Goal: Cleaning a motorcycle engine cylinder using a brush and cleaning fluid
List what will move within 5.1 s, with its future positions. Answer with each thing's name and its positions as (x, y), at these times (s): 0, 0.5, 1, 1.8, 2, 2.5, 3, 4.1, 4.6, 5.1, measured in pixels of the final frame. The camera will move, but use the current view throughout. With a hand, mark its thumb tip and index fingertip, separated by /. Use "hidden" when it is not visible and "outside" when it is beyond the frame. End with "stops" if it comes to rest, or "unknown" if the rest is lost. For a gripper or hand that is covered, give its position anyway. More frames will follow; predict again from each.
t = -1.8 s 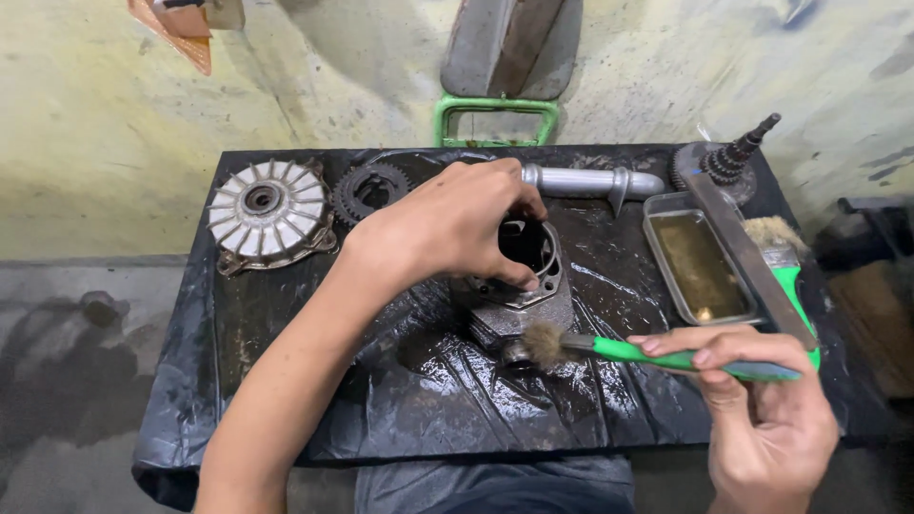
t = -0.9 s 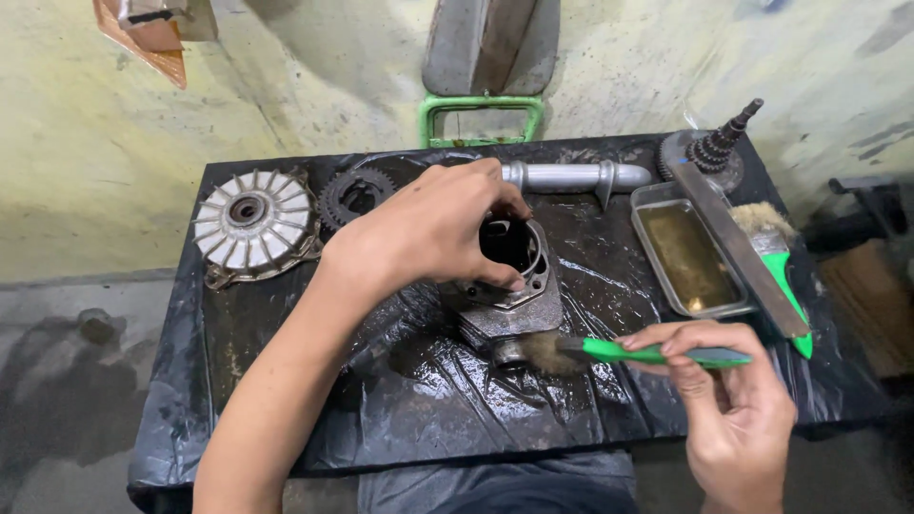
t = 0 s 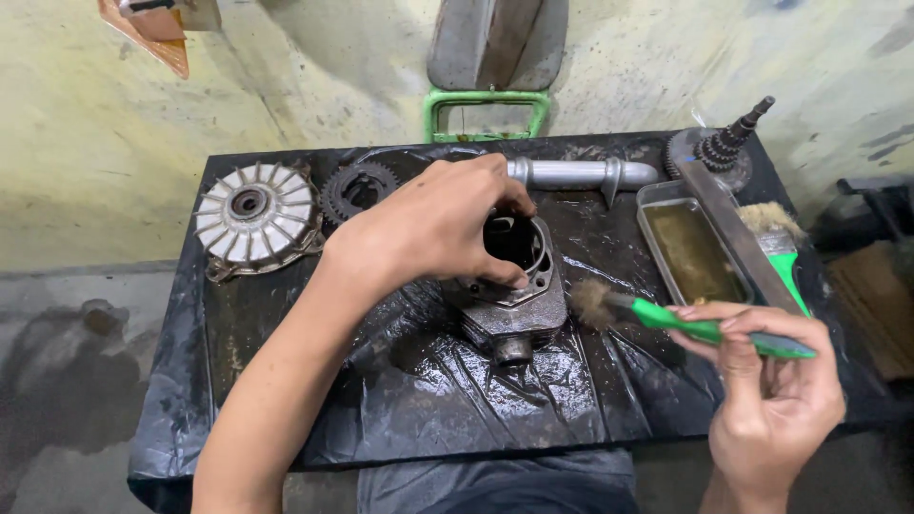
green-handled paintbrush: (680, 323) (645, 355) (659, 352) (652, 338) (663, 310) (628, 262) (627, 261) (669, 305) (615, 215) (651, 309)
right hand: (735, 325)/(739, 329) (692, 358)/(691, 359) (726, 353)/(723, 346) (705, 326)/(705, 323) (715, 315)/(713, 313) (658, 267)/(660, 265) (654, 265)/(654, 260) (731, 302)/(730, 294) (660, 213)/(647, 205) (698, 303)/(678, 302)

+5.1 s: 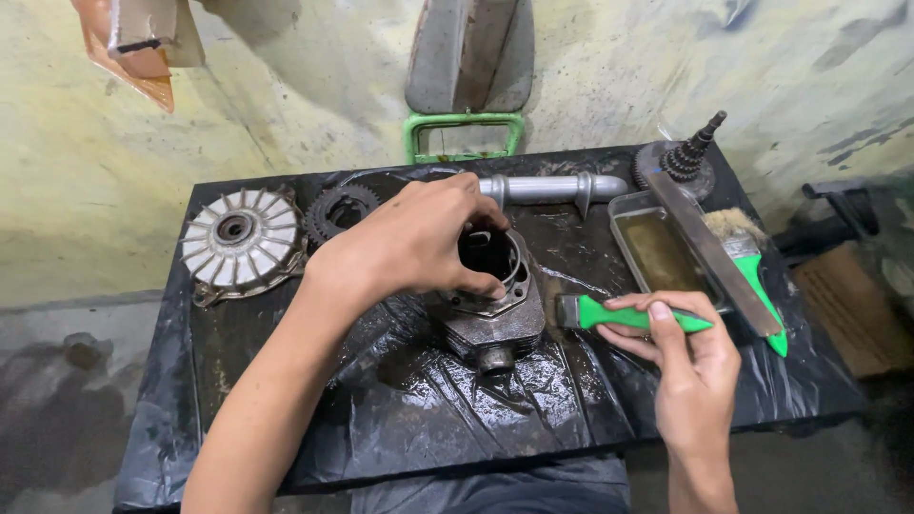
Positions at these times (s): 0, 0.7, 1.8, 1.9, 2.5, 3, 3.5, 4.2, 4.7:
green-handled paintbrush: (618, 316) (618, 355) (647, 368) (674, 363) (633, 319) (635, 329) (634, 319) (583, 381) (631, 327)
left hand: (503, 304)/(501, 226) (501, 303)/(502, 227) (502, 300)/(495, 223) (510, 296)/(489, 224) (520, 235)/(454, 239) (529, 254)/(460, 221) (518, 276)/(473, 236) (531, 283)/(473, 222) (503, 294)/(482, 233)
right hand: (660, 307)/(644, 308) (655, 367)/(640, 376) (700, 381)/(680, 386) (731, 375)/(709, 381) (672, 336)/(661, 336) (678, 343)/(661, 339) (686, 339)/(665, 336) (631, 415)/(608, 412) (666, 354)/(643, 339)

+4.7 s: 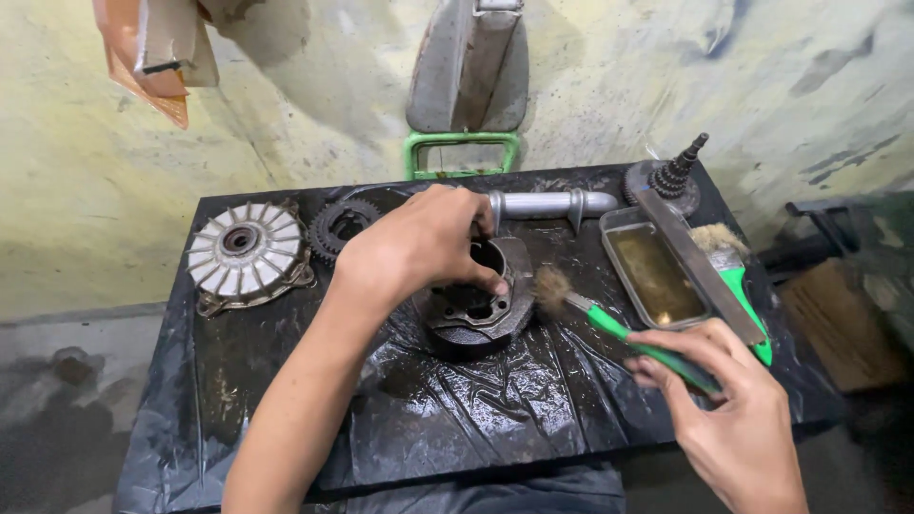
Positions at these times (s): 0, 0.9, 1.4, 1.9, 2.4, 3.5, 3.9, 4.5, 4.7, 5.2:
green-handled paintbrush: (621, 331) (597, 359) (537, 390) (547, 383) (550, 383) (585, 354) (569, 388) (589, 337) (563, 371) (578, 324)
right hand: (654, 357)/(632, 343) (614, 389)/(596, 337) (555, 420)/(538, 373) (571, 405)/(553, 369) (579, 401)/(558, 387) (605, 373)/(589, 355) (590, 418)/(583, 396) (613, 372)/(609, 354) (589, 400)/(578, 380) (598, 353)/(592, 333)

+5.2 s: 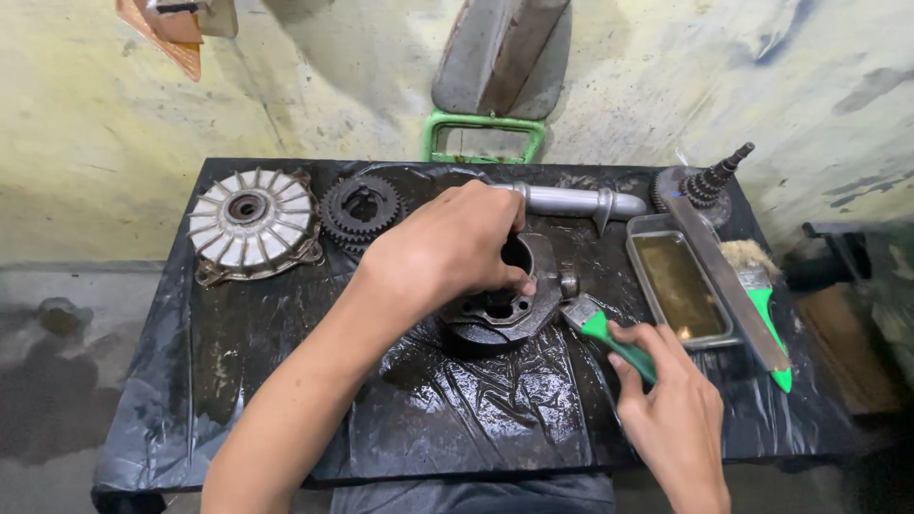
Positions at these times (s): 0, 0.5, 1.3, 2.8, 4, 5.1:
green-handled paintbrush: (600, 330) (636, 350) (629, 357) (640, 350) (539, 410) (560, 416)
left hand: (526, 301)/(508, 233) (530, 299)/(506, 238) (529, 300)/(498, 247) (527, 311)/(509, 232) (557, 284)/(505, 234) (545, 278)/(496, 223)
right hand: (619, 363)/(614, 341) (659, 377)/(644, 351) (649, 383)/(638, 360) (656, 378)/(652, 356) (549, 466)/(536, 442) (580, 454)/(559, 448)

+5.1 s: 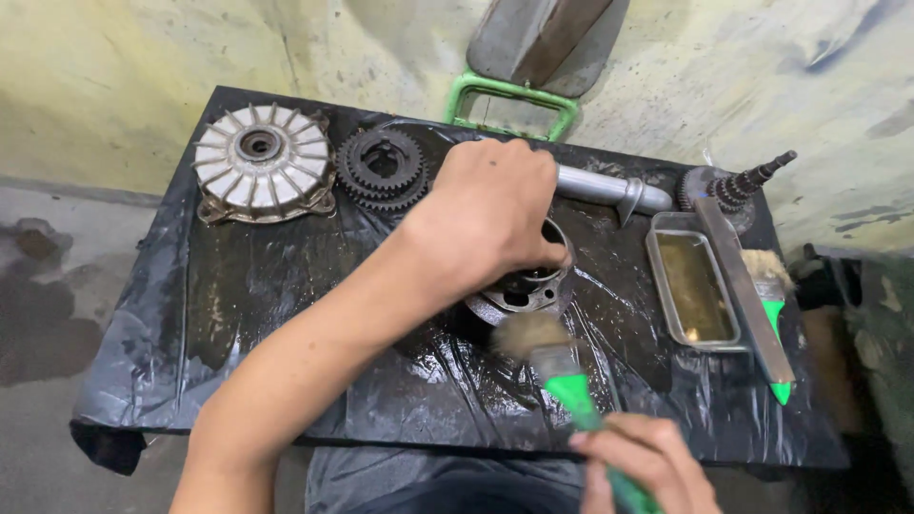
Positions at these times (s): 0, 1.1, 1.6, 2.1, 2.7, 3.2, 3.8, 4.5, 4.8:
green-handled paintbrush: (577, 404) (667, 307) (673, 263) (686, 290) (681, 333) (670, 312) (688, 324) (672, 314) (676, 329)
left hand: (573, 262)/(528, 198) (535, 291)/(541, 221) (541, 295)/(543, 214) (542, 287)/(540, 222) (549, 295)/(544, 213) (551, 293)/(542, 220) (551, 293)/(532, 214) (541, 300)/(540, 223) (539, 298)/(534, 222)
right hand: (593, 445)/(573, 436) (689, 331)/(666, 326) (687, 279)/(669, 272) (724, 302)/(691, 302) (720, 347)/(689, 346) (704, 325)/(671, 324) (726, 336)/(699, 332) (712, 330)/(686, 322) (719, 335)/(689, 338)

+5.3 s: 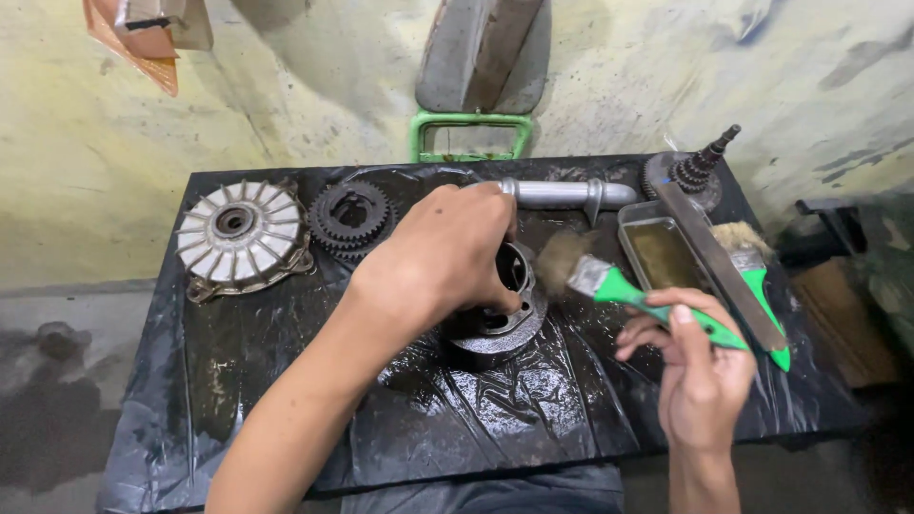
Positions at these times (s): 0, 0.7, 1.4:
green-handled paintbrush: (638, 298) (640, 277) (577, 282)
right hand: (676, 309)/(651, 305) (679, 281)/(650, 280) (599, 307)/(573, 277)

